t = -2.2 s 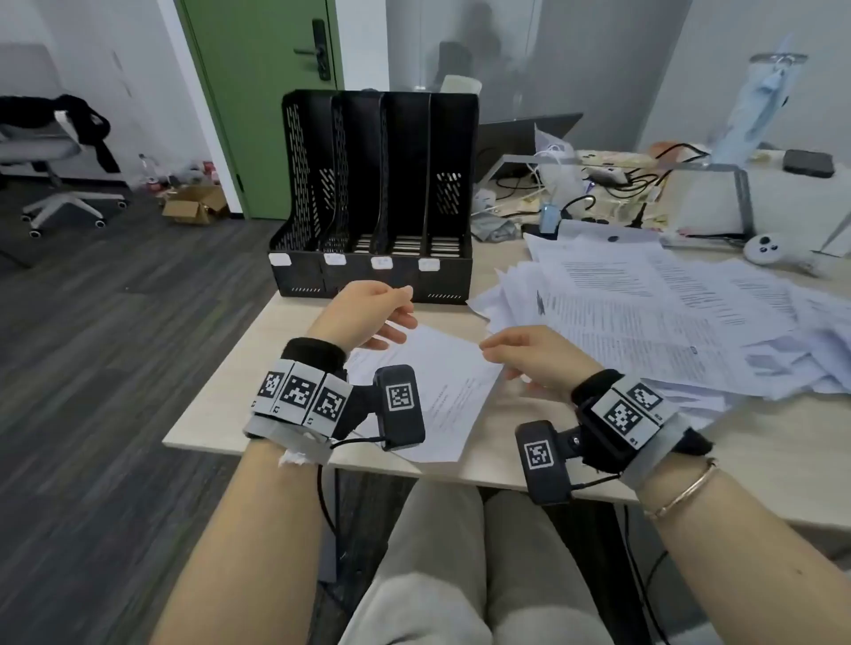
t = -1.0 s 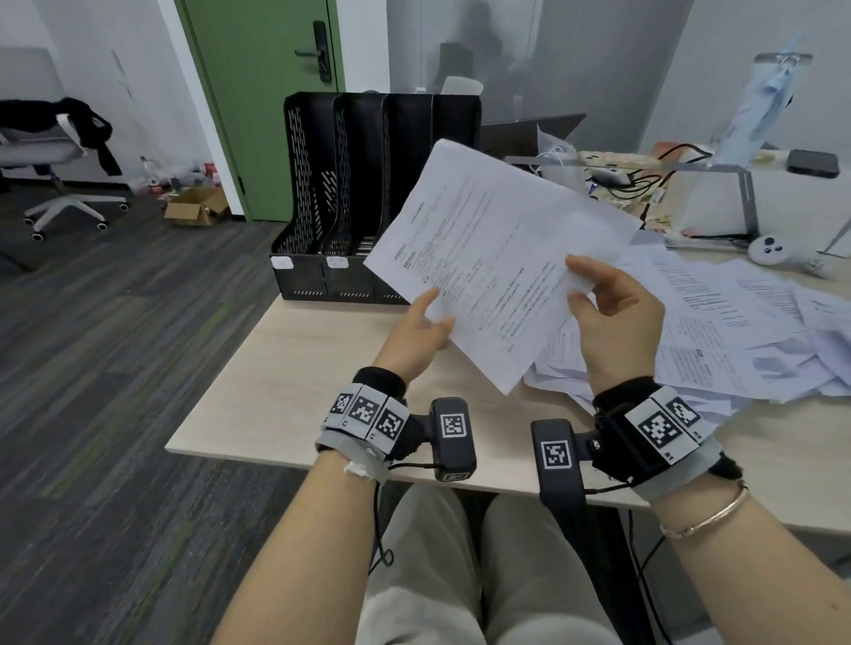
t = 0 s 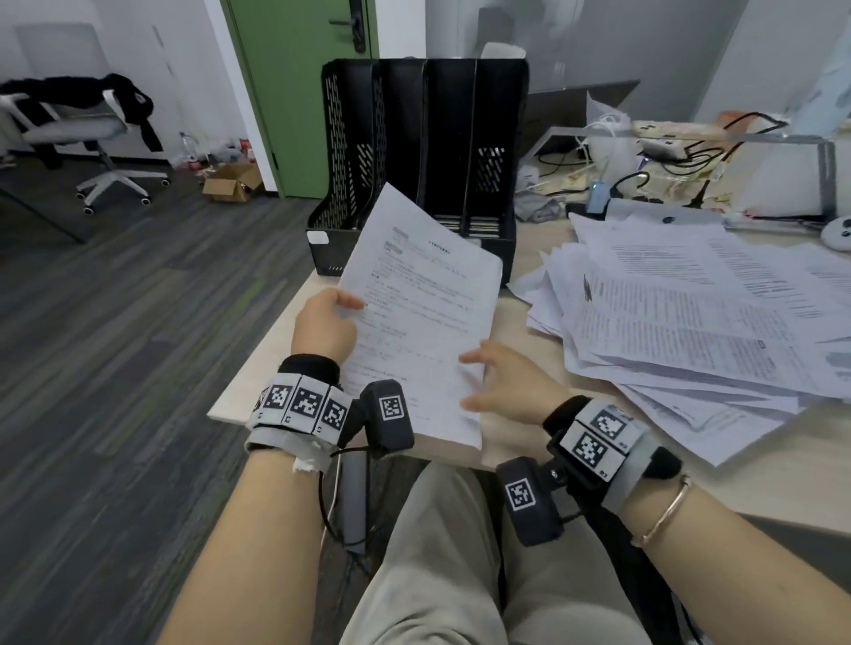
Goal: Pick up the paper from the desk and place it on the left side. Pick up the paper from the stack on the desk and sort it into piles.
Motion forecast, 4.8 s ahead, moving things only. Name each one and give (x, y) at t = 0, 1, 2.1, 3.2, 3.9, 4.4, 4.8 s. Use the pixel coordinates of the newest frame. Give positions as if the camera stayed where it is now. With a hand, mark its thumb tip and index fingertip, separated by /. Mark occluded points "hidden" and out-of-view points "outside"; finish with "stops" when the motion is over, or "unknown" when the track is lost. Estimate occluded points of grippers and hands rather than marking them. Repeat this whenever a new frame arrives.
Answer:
printed sheet with sparse text: (419, 317) (347, 350) (323, 346) stops
left hand: (330, 326)/(360, 302) (370, 387)/(333, 338) (706, 402)/(668, 323) (643, 357)/(624, 301) (765, 316)/(761, 270) (848, 351)/(841, 319) outside/(841, 320)
right hand: (460, 402)/(457, 355) (443, 393)/(448, 335) (736, 389)/(740, 351) (703, 351)/(708, 328) outside outside outside

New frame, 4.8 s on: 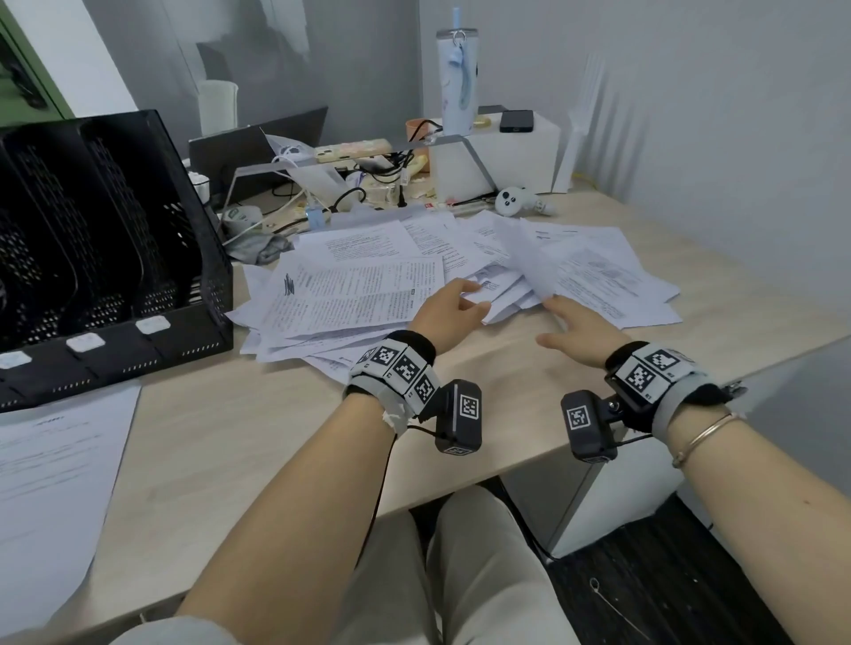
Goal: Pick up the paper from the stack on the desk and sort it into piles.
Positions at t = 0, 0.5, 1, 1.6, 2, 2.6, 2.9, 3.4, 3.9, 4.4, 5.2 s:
printed sheet with sparse text: (51, 499) (51, 499) (51, 499) (51, 499) (51, 499) (51, 499) (51, 499) (51, 499) (51, 499) (51, 499) outside
printed sheet with table and bold headings: (592, 277) (509, 293) (510, 283) (476, 273) (482, 279) (442, 198) (393, 233) (250, 258) (127, 377) (175, 440) (102, 502)
printed sheet with dense paragraphs: hidden hidden hidden (356, 269) (370, 283) (322, 307) stops
left hand: (489, 301)/(479, 288) (451, 315)/(421, 285) (417, 332)/(419, 309) (335, 309)/(333, 282) (359, 288)/(349, 280) (356, 309)/(356, 260) (324, 327)/(350, 296) (176, 387)/(198, 338) (45, 461)/(76, 427) (118, 494)/(98, 457) (107, 515)/(22, 481)
right hand: (536, 335)/(544, 298) (482, 370)/(480, 333) (505, 347)/(493, 347) (504, 305)/(502, 301) (546, 337)/(515, 316) (527, 298)/(501, 280) (491, 307)/(465, 282) (369, 310)/(363, 265) (256, 370)/(261, 327) (269, 450)/(253, 409) (203, 542)/(187, 452)

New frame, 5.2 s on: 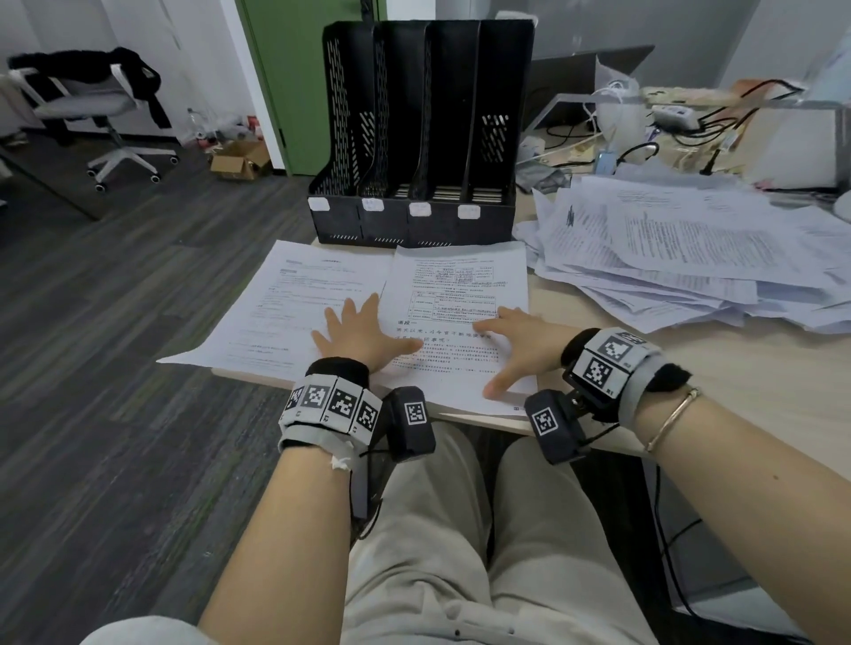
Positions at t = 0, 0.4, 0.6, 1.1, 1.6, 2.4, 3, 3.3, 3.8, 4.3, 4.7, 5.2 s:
printed sheet with dense paragraphs: (707, 246) (707, 246) (707, 246) (707, 246) (707, 246) (765, 196) outside (847, 167) (830, 195) (712, 152) (603, 168) (548, 168)
left hand: (420, 339)/(373, 290) (469, 275)/(436, 238) (514, 261)/(486, 225) (623, 236)/(600, 214) (626, 245)/(615, 256) (607, 244)/(637, 216) (663, 259)/(662, 203) (631, 229)/(573, 182) (596, 271)/(618, 239) (541, 273)/(564, 232) (498, 276)/(498, 232) (500, 270)/(483, 217)
right hand: (482, 392)/(474, 321) (510, 347)/(510, 293) (567, 314)/(569, 271) (673, 302)/(681, 271) (677, 332)/(679, 305) (702, 289)/(712, 252) (759, 249)/(748, 220) (803, 280)/(776, 236) (808, 309)/(776, 267) (732, 271)/(743, 215) (654, 256)/(657, 223) (626, 272)/(619, 245)

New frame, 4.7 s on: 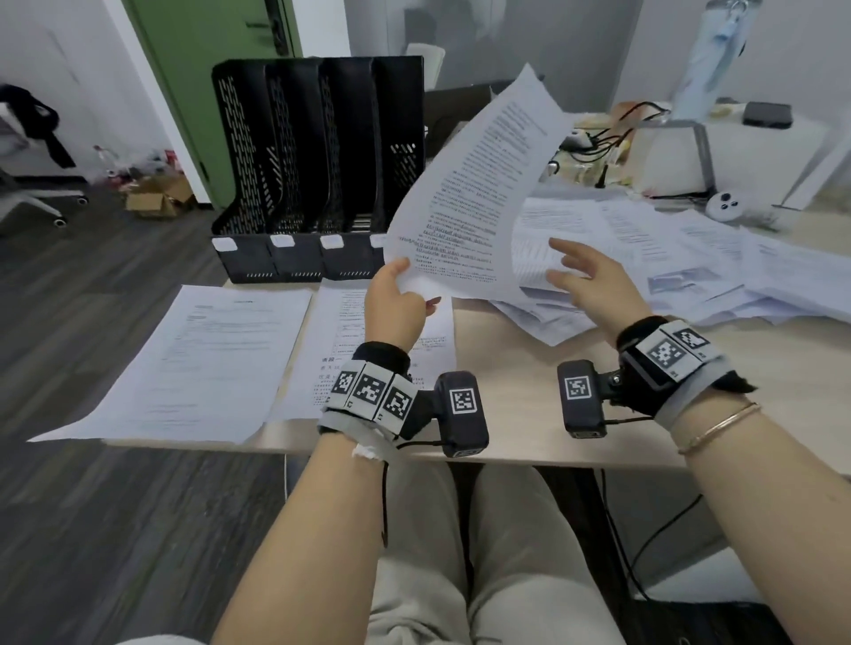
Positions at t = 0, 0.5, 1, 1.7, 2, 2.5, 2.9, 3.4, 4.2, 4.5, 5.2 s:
printed sheet with dense paragraphs: (472, 199) (421, 203) (584, 179) (756, 226) (718, 195) (777, 220) outside outside outside outside outside
printed sheet with title and shaded headings: (802, 277) (802, 277) (802, 277) (802, 277) (835, 281) outside outside outside (794, 259) (698, 203) (702, 223)
left hand: (405, 305)/(402, 260) (405, 299)/(385, 247) (523, 279)/(518, 221) (637, 295)/(645, 262) (618, 265)/(617, 236) (643, 271)/(650, 243) (764, 326)/(760, 295) outside/(838, 369) (760, 266)/(775, 262) (678, 270)/(693, 225) (649, 301)/(677, 254)
right hand: (547, 272)/(547, 240) (524, 289)/(516, 264) (637, 264)/(630, 241) (830, 307)/(819, 291) (830, 330)/(829, 330) outside outside outside outside (832, 375)/(824, 351) outside

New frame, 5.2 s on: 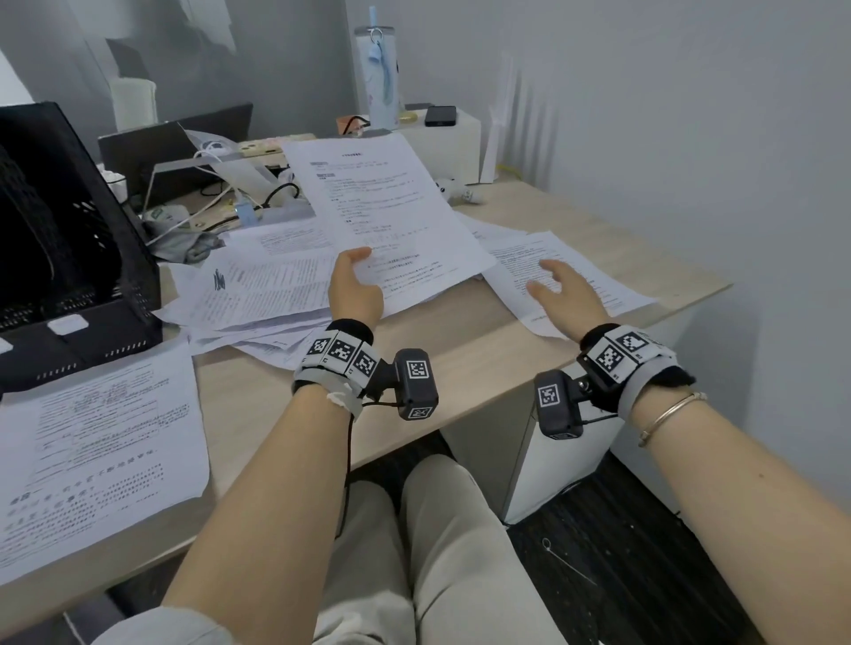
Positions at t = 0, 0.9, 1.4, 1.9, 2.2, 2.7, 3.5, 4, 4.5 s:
printed sheet with dense paragraphs: (558, 279) (460, 285) stops
printed sheet with title and shaded headings: (386, 219) (276, 219) (171, 241) outside outside outside outside stops
left hand: (360, 299)/(368, 252) (224, 344)/(229, 294) (84, 386)/(87, 321) outside outside outside outside outside (119, 345)/(118, 334)
right hand: (527, 281)/(537, 261) (393, 275)/(390, 227) (290, 292)/(276, 235) (97, 333)/(69, 287) outside outside outside/(6, 481) (36, 417)/(86, 395) (235, 347)/(267, 350)

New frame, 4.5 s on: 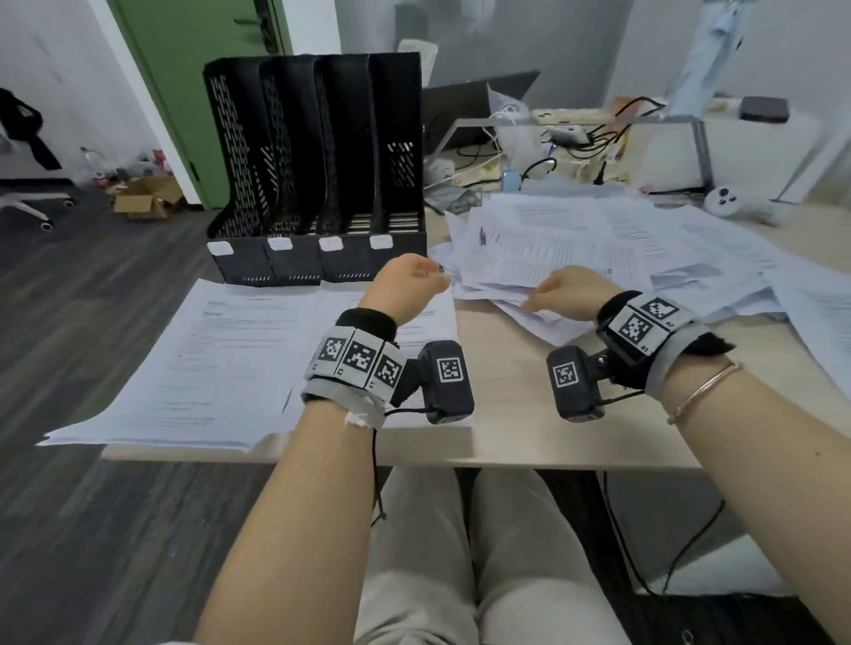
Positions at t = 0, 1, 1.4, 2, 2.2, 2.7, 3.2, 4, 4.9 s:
printed sheet with dense paragraphs: (824, 326) (824, 326) (824, 326) (824, 326) (824, 326) (824, 326) (824, 326) (824, 326) outside
two-column printed sheet with black scribble: (558, 255) (551, 253) (512, 218) (551, 173) (517, 175) (564, 192) (606, 167) (731, 173) outside
left hand: (449, 273)/(439, 262) (512, 250)/(501, 286) (460, 238)/(462, 239) (496, 116)/(505, 121) (545, 108)/(565, 91) (583, 145)/(629, 52) (558, 230)/(560, 204) (683, 248)/(682, 196) outside
right hand: (519, 305)/(538, 317) (543, 305)/(547, 317) (581, 256)/(573, 247) (633, 144)/(615, 113) (646, 120)/(640, 41) (709, 163)/(697, 189) (760, 204)/(756, 228) (784, 276)/(768, 260) outside

